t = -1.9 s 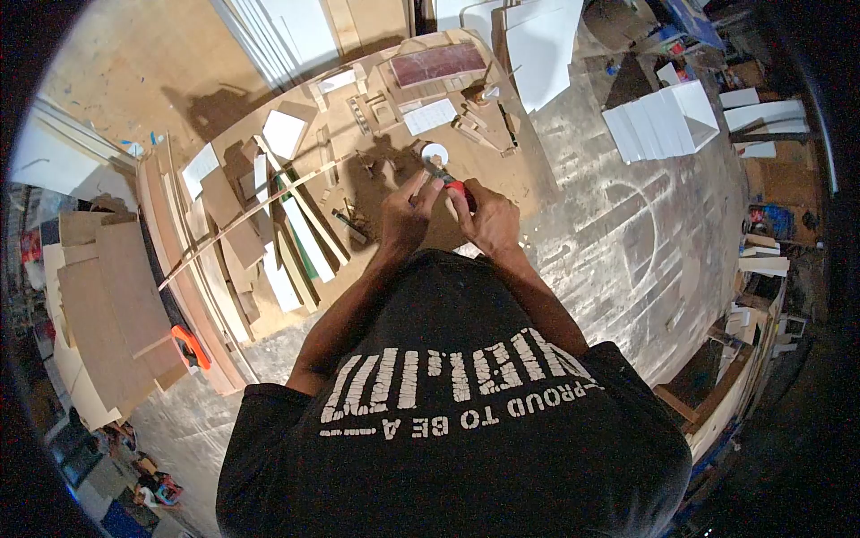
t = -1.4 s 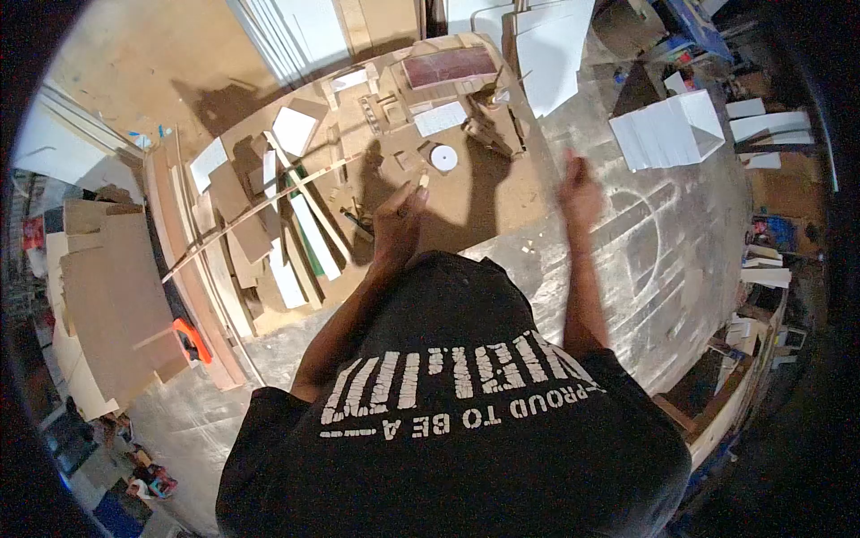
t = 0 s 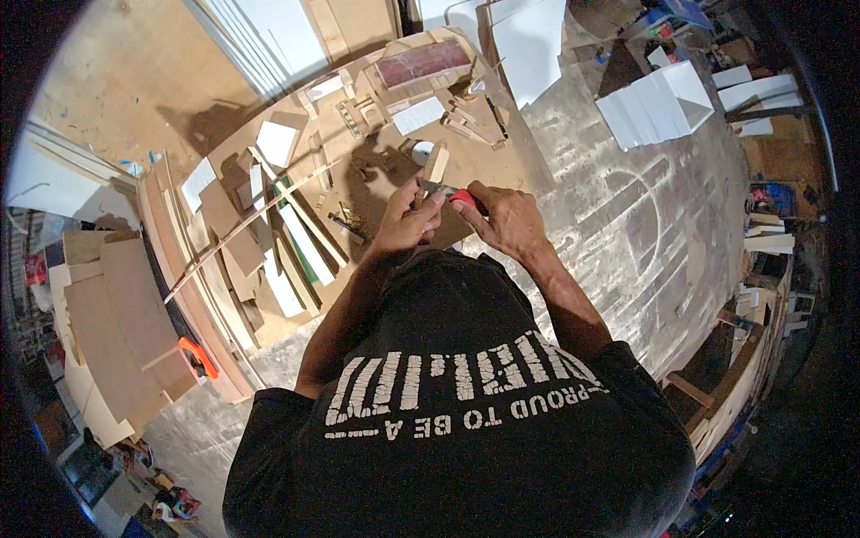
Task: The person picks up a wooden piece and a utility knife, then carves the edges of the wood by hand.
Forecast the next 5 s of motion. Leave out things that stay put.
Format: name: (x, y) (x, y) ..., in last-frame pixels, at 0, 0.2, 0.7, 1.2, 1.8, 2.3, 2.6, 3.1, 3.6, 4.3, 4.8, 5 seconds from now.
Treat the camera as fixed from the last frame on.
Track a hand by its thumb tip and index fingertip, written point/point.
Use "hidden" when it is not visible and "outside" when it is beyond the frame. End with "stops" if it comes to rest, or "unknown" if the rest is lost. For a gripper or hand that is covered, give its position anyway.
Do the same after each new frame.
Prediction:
red utility knife: (460, 196) (458, 193) (453, 187) (453, 192) (452, 182) (453, 186) (454, 184) (454, 187) (449, 189) (453, 187) (450, 183) (458, 170)
short pale wooden strip: (433, 174) (431, 171) (426, 168) (427, 175) (425, 171) (425, 175) (425, 174) (427, 190) (428, 177) (423, 175) (418, 175) (408, 182)
left hand: (443, 197)/(443, 182) (441, 191)/(443, 183) (436, 186)/(436, 178) (429, 192)/(430, 192) (432, 186)/(430, 185) (431, 189)/(431, 186) (431, 186)/(430, 188) (437, 194)/(433, 194) (435, 189)/(434, 198) (433, 189)/(432, 184) (431, 182)/(427, 190) (424, 182)/(421, 193)
right hand: (457, 205)/(476, 202) (456, 203)/(476, 198) (452, 198)/(473, 192) (453, 202)/(471, 193) (453, 194)/(472, 188) (452, 198)/(471, 189) (452, 197)/(473, 188) (455, 198)/(474, 189) (449, 203)/(466, 189) (452, 199)/(470, 187) (450, 195)/(470, 186) (456, 184)/(473, 178)

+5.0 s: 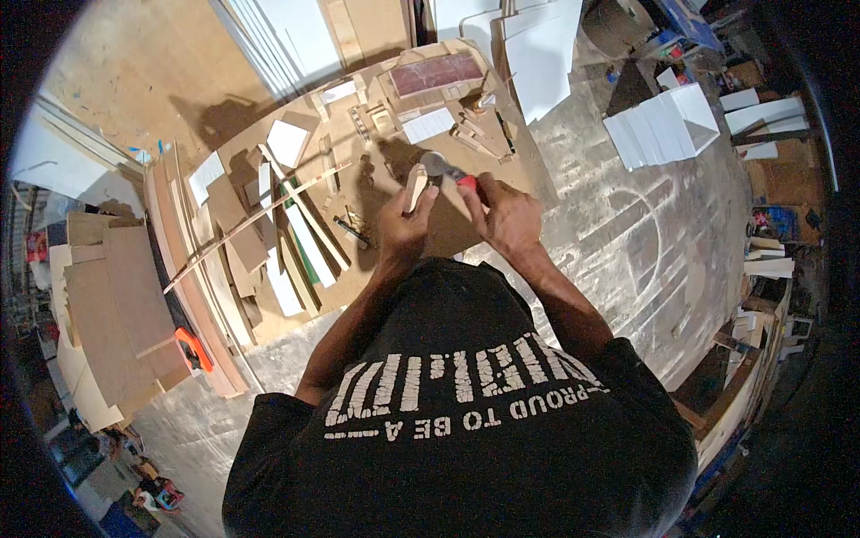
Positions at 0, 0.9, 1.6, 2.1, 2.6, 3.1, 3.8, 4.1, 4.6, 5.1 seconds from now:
red utility knife: (465, 182) (466, 198) (469, 186) (462, 195) (459, 191) (455, 190) (464, 194) (456, 197) (453, 190) (455, 189)
short pale wooden strip: (415, 190) (425, 184) (426, 194) (429, 181) (427, 179) (424, 181) (431, 187) (430, 176) stops
left hand: (431, 191)/(427, 202) (438, 199)/(440, 206) (443, 200)/(434, 215) (437, 193)/(436, 195) (432, 189)/(432, 196) (431, 188)/(430, 202) (432, 190)/(439, 187) (441, 198)/(440, 192) (435, 190)/(434, 191) (434, 190)/(433, 187)

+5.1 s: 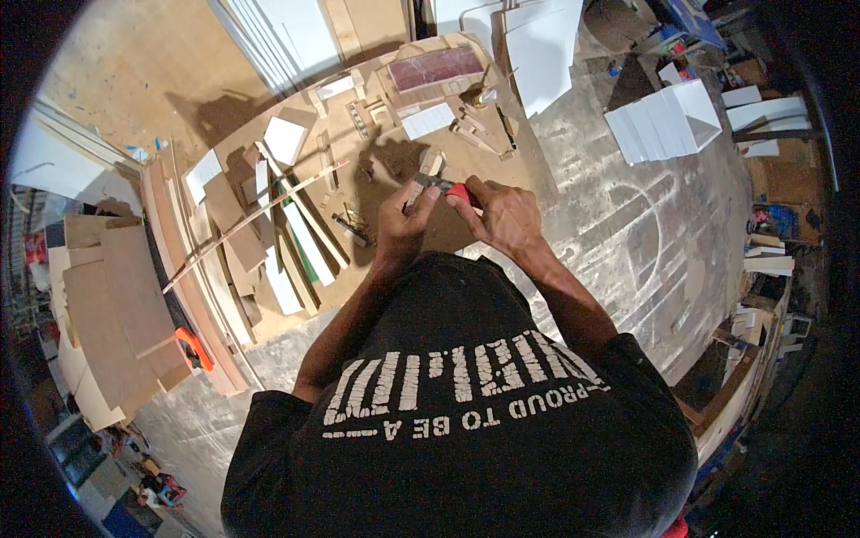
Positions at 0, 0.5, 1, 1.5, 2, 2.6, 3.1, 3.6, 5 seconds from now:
red utility knife: (456, 190) (487, 157) (485, 187) (507, 162) (491, 192) (477, 196) (482, 195) (528, 167) (476, 191)
short pale wooden strip: (426, 176) (423, 182) (422, 188) (431, 166) (443, 174) (448, 175) (452, 179) (447, 180) (441, 183)
left hand: (434, 191)/(433, 187) (419, 184)/(432, 189) (410, 193)/(434, 189) (410, 186)/(430, 170) (437, 169)/(450, 176) (461, 195)/(460, 186) (464, 202)/(460, 186) (448, 204)/(447, 191) (447, 196)/(438, 177)
right hand: (453, 201)/(475, 195) (484, 165)/(488, 164) (470, 191)/(474, 182) (470, 174)/(479, 173) (487, 192)/(482, 200) (468, 203)/(490, 204) (475, 204)/(495, 203) (528, 168)/(530, 169) (470, 202)/(491, 197)

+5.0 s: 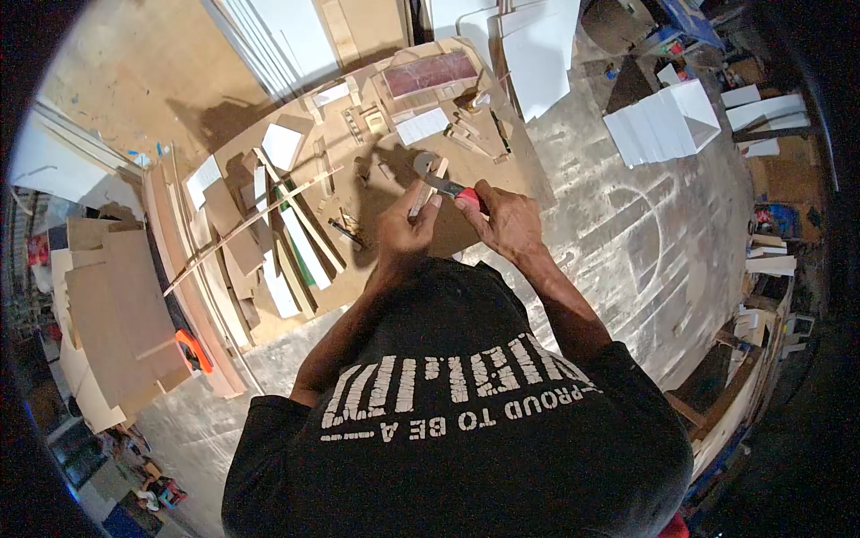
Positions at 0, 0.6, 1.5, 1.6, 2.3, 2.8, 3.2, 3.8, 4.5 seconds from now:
red utility knife: (466, 194) (534, 145) (458, 209) (458, 211) (460, 199) (491, 172) (514, 180) (496, 193) (480, 204)
short pale wooden strip: (431, 187) (426, 190) (434, 181) (434, 181) (433, 183) (436, 204) (438, 188) (444, 178) (457, 171)
left hand: (436, 199)/(428, 181) (420, 208)/(430, 182) (439, 212)/(442, 194) (440, 211)/(443, 187) (438, 205)/(439, 193) (424, 212)/(429, 201) (424, 195)/(434, 190) (431, 168)/(452, 179) (469, 198)/(460, 165)
right hand: (460, 205)/(481, 200) (531, 149)/(532, 153) (453, 219)/(473, 213) (454, 221)/(473, 215) (457, 208)/(479, 205) (465, 190)/(469, 195) (481, 177)/(482, 197) (501, 194)/(481, 213) (472, 211)/(490, 215)

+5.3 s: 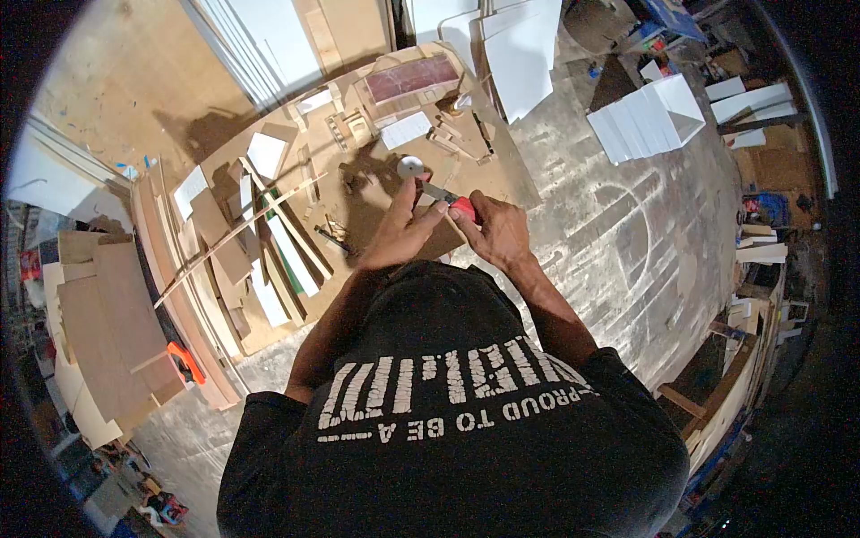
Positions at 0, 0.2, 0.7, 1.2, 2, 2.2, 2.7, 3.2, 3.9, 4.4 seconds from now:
red utility knife: (460, 203) (458, 199) (456, 197) (452, 193) (481, 166) (516, 151) (407, 209) (411, 202) (454, 198) (482, 196)
short pale wooden strip: (433, 187) (434, 184) (432, 178) (426, 177) (435, 190) (426, 182) (368, 195) (348, 202) (369, 211) (421, 180)
left hand: (442, 205)/(434, 188) (442, 200)/(441, 199) (444, 192)/(437, 187) (440, 191)/(435, 191) (443, 205)/(434, 184) (434, 201)/(425, 175) (376, 224)/(371, 198) (354, 235)/(350, 208) (366, 236)/(369, 225) (438, 213)/(424, 176)
right hand: (452, 213)/(477, 215) (451, 209)/(476, 210) (449, 206)/(474, 205) (443, 206)/(470, 202) (476, 170)/(495, 174) (509, 152)/(516, 163) (415, 222)/(410, 197) (369, 201)/(366, 192) (413, 208)/(416, 180) (483, 207)/(485, 207)

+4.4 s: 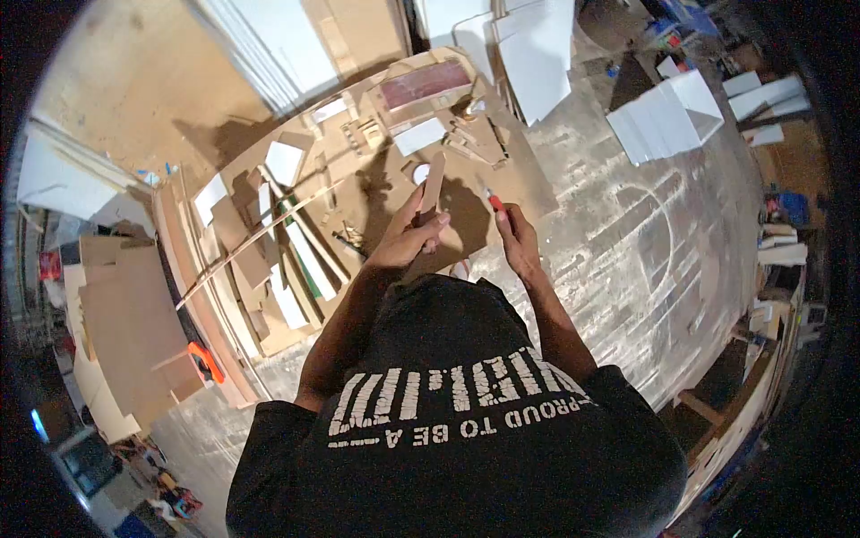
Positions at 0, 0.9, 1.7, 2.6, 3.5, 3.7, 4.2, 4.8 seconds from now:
red utility knife: (494, 202) (510, 203) (488, 200) (475, 211) (473, 199) (470, 199) (470, 199) (471, 207)
short pale wooden strip: (431, 187) (483, 172) (454, 181) (439, 195) (436, 184) (435, 184) (438, 189) (440, 195)
left hand: (448, 220)/(435, 184) (495, 206)/(486, 169) (468, 203)/(466, 198) (451, 227)/(446, 203) (457, 208)/(449, 187) (453, 210)/(448, 191) (449, 206)/(449, 206) (451, 217)/(450, 215)
right hand: (496, 213)/(498, 213) (505, 215)/(523, 212) (483, 211)/(506, 208) (472, 222)/(492, 213) (469, 212)/(491, 204) (466, 211)/(489, 202) (466, 210)/(490, 200) (467, 220)/(490, 208)

